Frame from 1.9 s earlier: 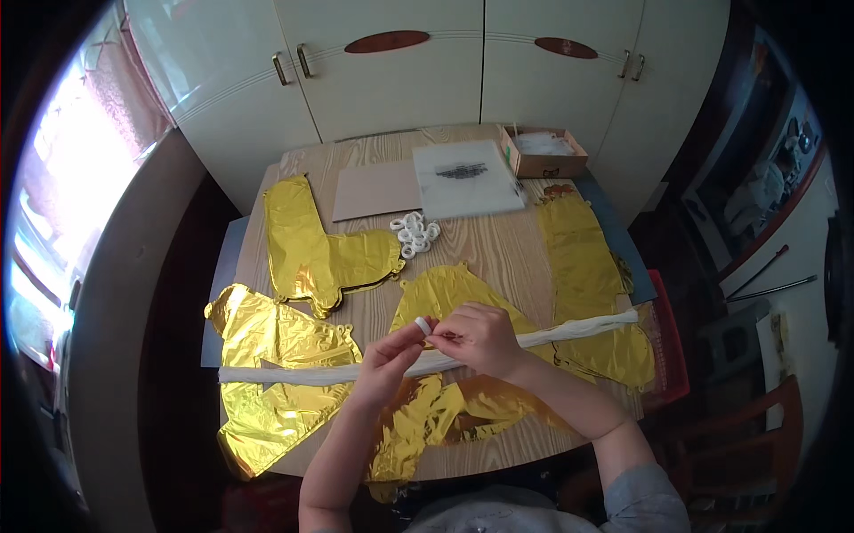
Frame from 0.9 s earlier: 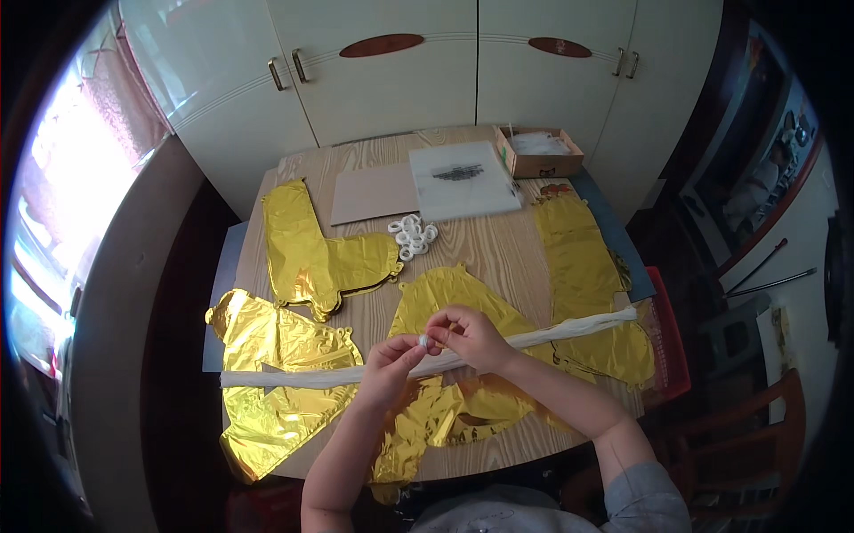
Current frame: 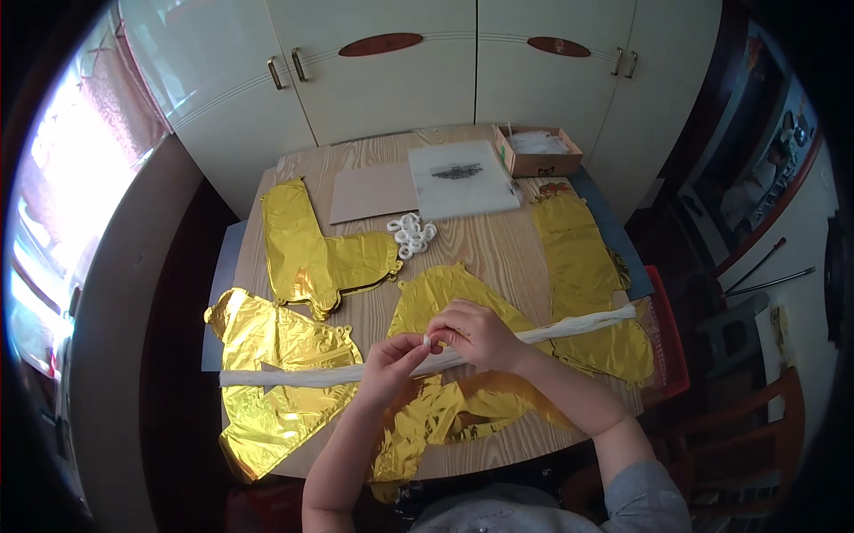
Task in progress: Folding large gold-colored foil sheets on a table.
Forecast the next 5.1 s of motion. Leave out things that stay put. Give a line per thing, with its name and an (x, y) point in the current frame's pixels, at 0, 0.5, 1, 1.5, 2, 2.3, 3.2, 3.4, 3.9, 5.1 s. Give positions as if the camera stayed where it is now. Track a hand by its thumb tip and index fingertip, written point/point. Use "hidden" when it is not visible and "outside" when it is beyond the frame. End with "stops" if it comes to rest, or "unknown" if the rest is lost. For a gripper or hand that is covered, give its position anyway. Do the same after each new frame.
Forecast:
small white ribbon coil: (427, 342) (427, 342) (410, 337) (415, 335) (417, 334) (441, 248) (429, 244) stops
left hand: (426, 348)/(433, 342) (423, 350)/(432, 342) (407, 341)/(413, 339) (412, 338)/(416, 337) (410, 337)/(397, 324) (395, 327)/(389, 322) (392, 327)/(389, 323) (396, 323)/(393, 321) (422, 350)/(420, 340) (437, 349)/(434, 343)
right hand: (434, 340)/(434, 331) (434, 330)/(434, 327) (432, 325)/(427, 314) (427, 340)/(413, 328) (429, 325)/(423, 321) (447, 242)/(446, 237) (439, 231)/(434, 228) (455, 222)/(448, 218) (452, 344)/(451, 340) (454, 343)/(454, 330)

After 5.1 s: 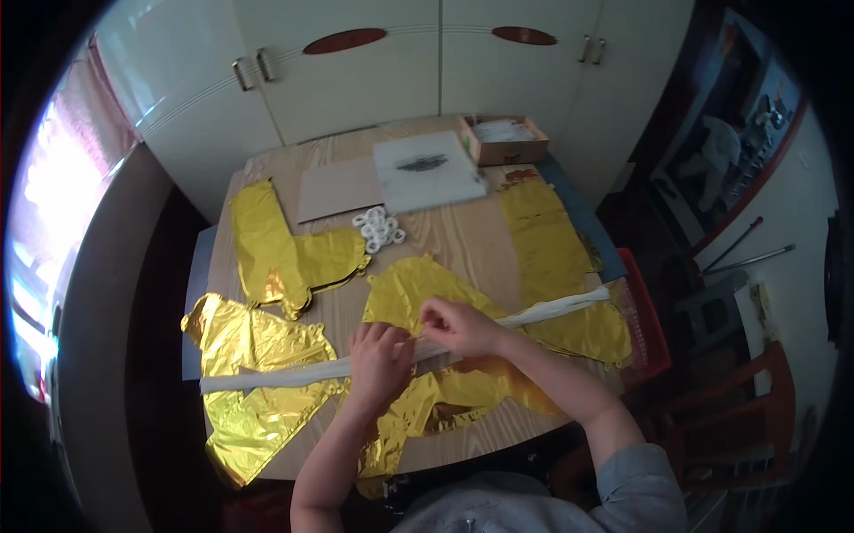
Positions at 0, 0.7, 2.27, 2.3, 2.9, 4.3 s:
small white ribbon coil: (418, 337) (374, 310) (377, 294) (376, 298) (347, 258) (355, 267)
left hand: (408, 341)/(404, 335) (363, 308)/(365, 314) (358, 294)/(369, 291) (360, 294)/(371, 290) (351, 286)/(360, 272) (354, 291)/(368, 279)
right hand: (424, 334)/(423, 321) (392, 344)/(376, 338) (393, 313)/(394, 308) (395, 314)/(396, 308) (398, 308)/(398, 305) (395, 311)/(393, 310)

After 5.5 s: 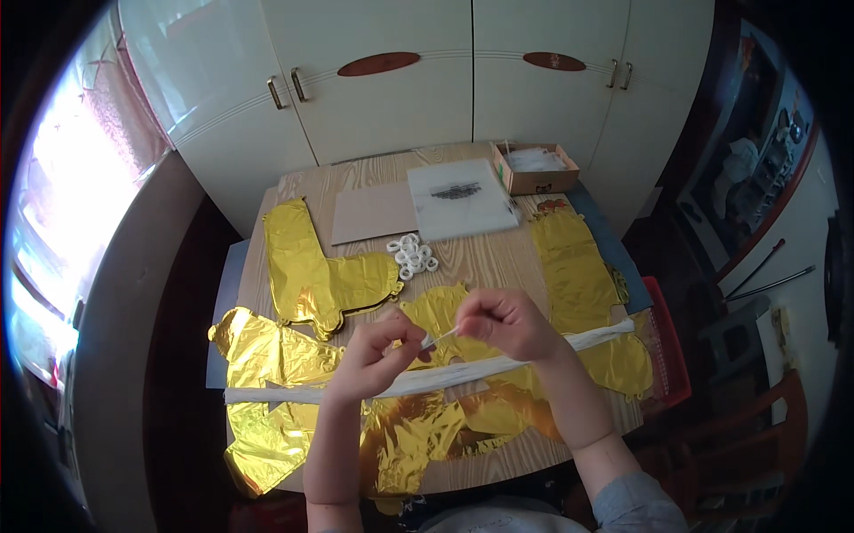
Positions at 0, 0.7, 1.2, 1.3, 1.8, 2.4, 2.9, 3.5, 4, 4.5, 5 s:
small white ribbon coil: (427, 342) (407, 298) (419, 298) (425, 302) (426, 314) (429, 320) (431, 324) (435, 262) (431, 261) (428, 263) hidden
left hand: (414, 344)/(426, 344) (402, 317)/(413, 307) (417, 319)/(423, 295) (423, 324)/(426, 304) (419, 322)/(429, 311) (431, 349)/(429, 335) (399, 312)/(390, 303) (349, 300)/(346, 293) (352, 302)/(350, 294) (352, 303)/(349, 295) (379, 478)/(364, 452)
right hand: (460, 326)/(458, 332) (425, 335)/(425, 336) (431, 315)/(433, 310) (431, 313)/(437, 306) (441, 322)/(423, 319) (447, 341)/(429, 340) (440, 317)/(437, 312) (437, 261)/(443, 260) (436, 259)/(438, 257) (431, 261)/(430, 260) (441, 402)/(431, 386)

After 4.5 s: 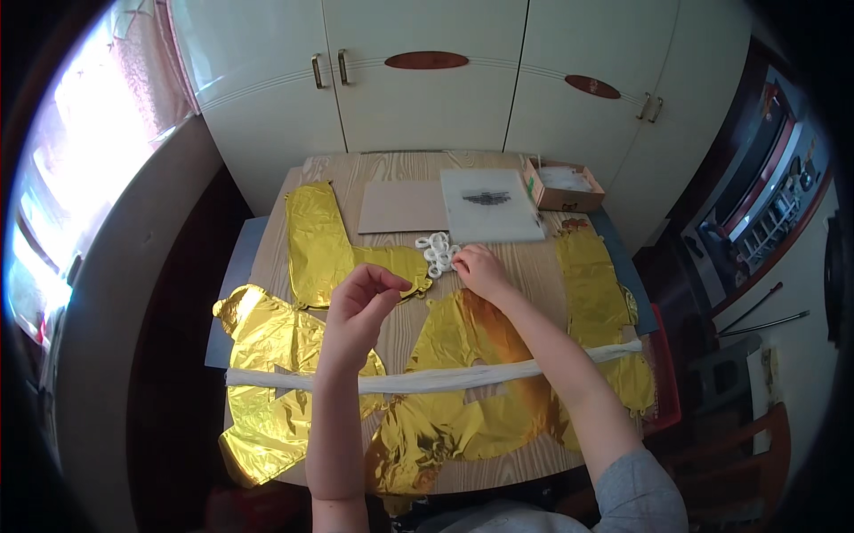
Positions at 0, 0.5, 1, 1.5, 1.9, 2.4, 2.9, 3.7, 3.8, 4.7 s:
long bundle of white ribbons: (438, 380) (438, 380) (438, 380) (459, 370) (475, 371) (432, 417) outside (454, 517) (477, 514) (477, 514)
left hand: (397, 294)/(395, 285) (480, 471)/(470, 445) unknown
right hand: (457, 263)/(456, 261) (527, 395)/(527, 378) unknown

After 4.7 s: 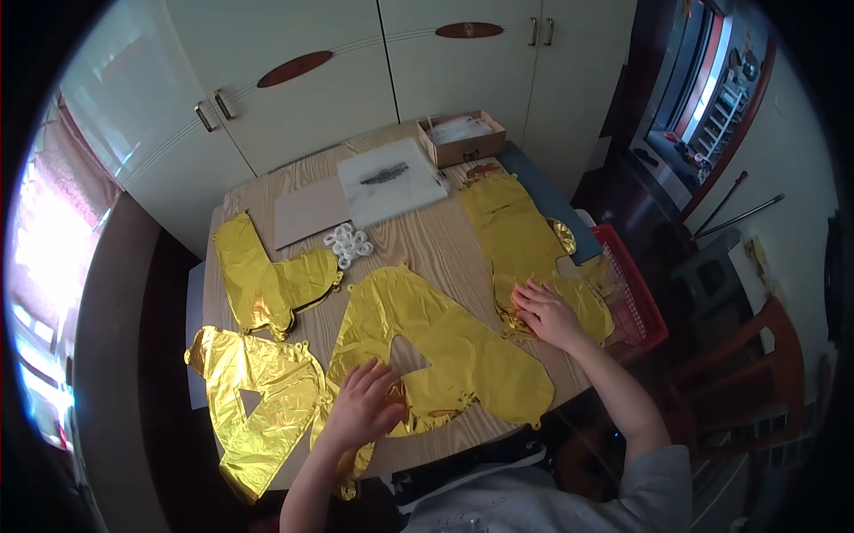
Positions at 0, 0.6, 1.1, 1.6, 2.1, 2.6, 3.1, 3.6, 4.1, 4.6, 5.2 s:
large gold foil sheet: (526, 256) (532, 255) (570, 204) (520, 250) (428, 347) (439, 372) (444, 369) (431, 356) stops
left hand: (403, 411)/(395, 373) (516, 307)/(518, 285) (529, 320)/(524, 276) (468, 291)/(468, 267) (436, 363)/(432, 324) (432, 359)/(420, 317) (435, 351)/(424, 310) stops
right hand: (519, 315)/(514, 296) (542, 275)/(539, 277) (614, 195)/(599, 191) (526, 282)/(521, 267) (425, 444)/(423, 434) (476, 366)/(472, 337) (480, 343)/(473, 321) (370, 261)/(370, 224) (360, 251)/(354, 223) (318, 228)/(319, 229) (317, 228)/(315, 226)

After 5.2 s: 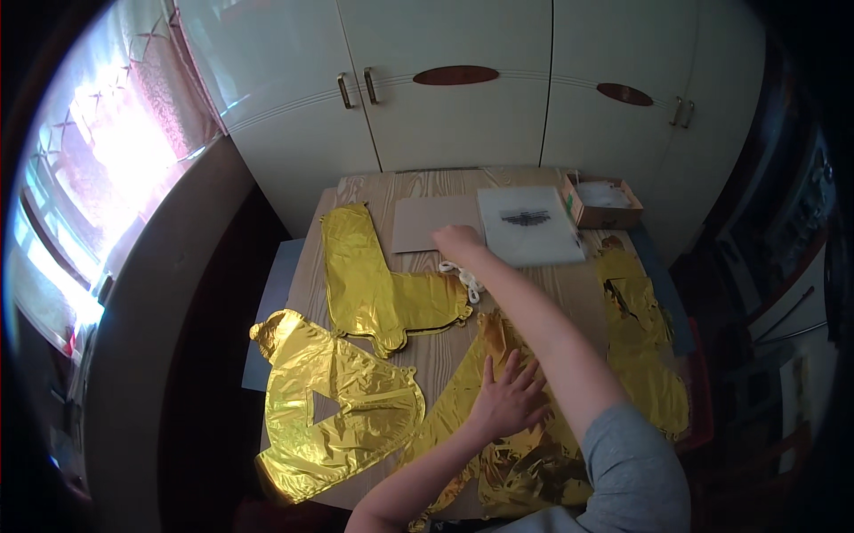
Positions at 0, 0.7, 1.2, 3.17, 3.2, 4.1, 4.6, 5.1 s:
brown cardboard sheet: (434, 220) (434, 220) (437, 220) (357, 411) (361, 423) outside outside outside
left hand: (543, 409)/(543, 372) (547, 404)/(549, 363) (550, 415)/(549, 380) (361, 456)/(355, 439) (362, 469)/(358, 453) outside outside outside
right hand: (444, 246)/(440, 243) (488, 251)/(482, 232) (462, 247)/(467, 242) (411, 397)/(402, 368) (415, 385)/(408, 354) (291, 514)/(279, 508) outside/(298, 525) (429, 369)/(421, 359)

